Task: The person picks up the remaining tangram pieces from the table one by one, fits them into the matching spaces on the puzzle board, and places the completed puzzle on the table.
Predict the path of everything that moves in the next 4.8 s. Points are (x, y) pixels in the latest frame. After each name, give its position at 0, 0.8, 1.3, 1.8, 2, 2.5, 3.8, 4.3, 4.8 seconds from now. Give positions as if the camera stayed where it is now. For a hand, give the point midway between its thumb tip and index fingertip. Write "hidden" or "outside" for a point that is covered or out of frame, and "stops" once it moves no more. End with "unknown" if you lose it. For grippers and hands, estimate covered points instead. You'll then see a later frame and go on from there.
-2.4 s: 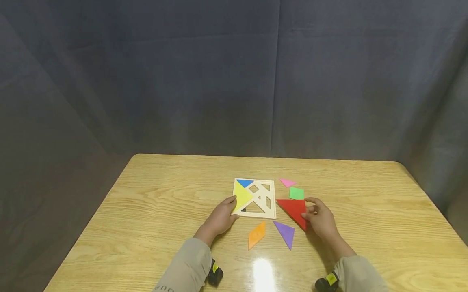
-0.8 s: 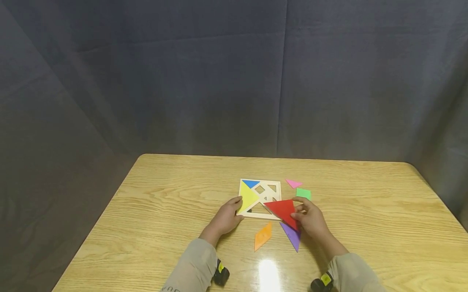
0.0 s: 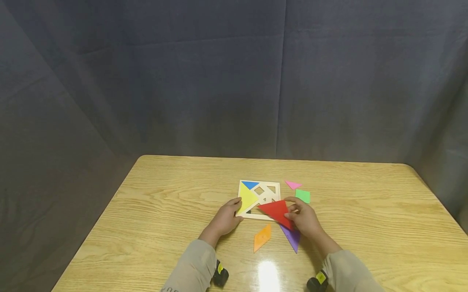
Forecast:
large red triangle piece: (279, 212) (275, 212) (272, 212) (269, 211) (269, 211) (267, 211) (263, 211) stops
right hand: (283, 204) (278, 203) (276, 203) (274, 201) (274, 201) (271, 201) (267, 199) stops

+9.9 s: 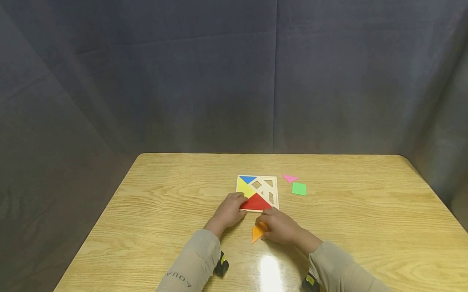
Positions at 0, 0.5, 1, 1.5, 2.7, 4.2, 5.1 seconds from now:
orange parallelogram piece: (259, 230) (259, 231) (258, 232) (258, 233) (260, 231) (266, 220) (269, 213)
right hand: (259, 226) (259, 228) (261, 228) (262, 227) (261, 224) (266, 211) (269, 205)

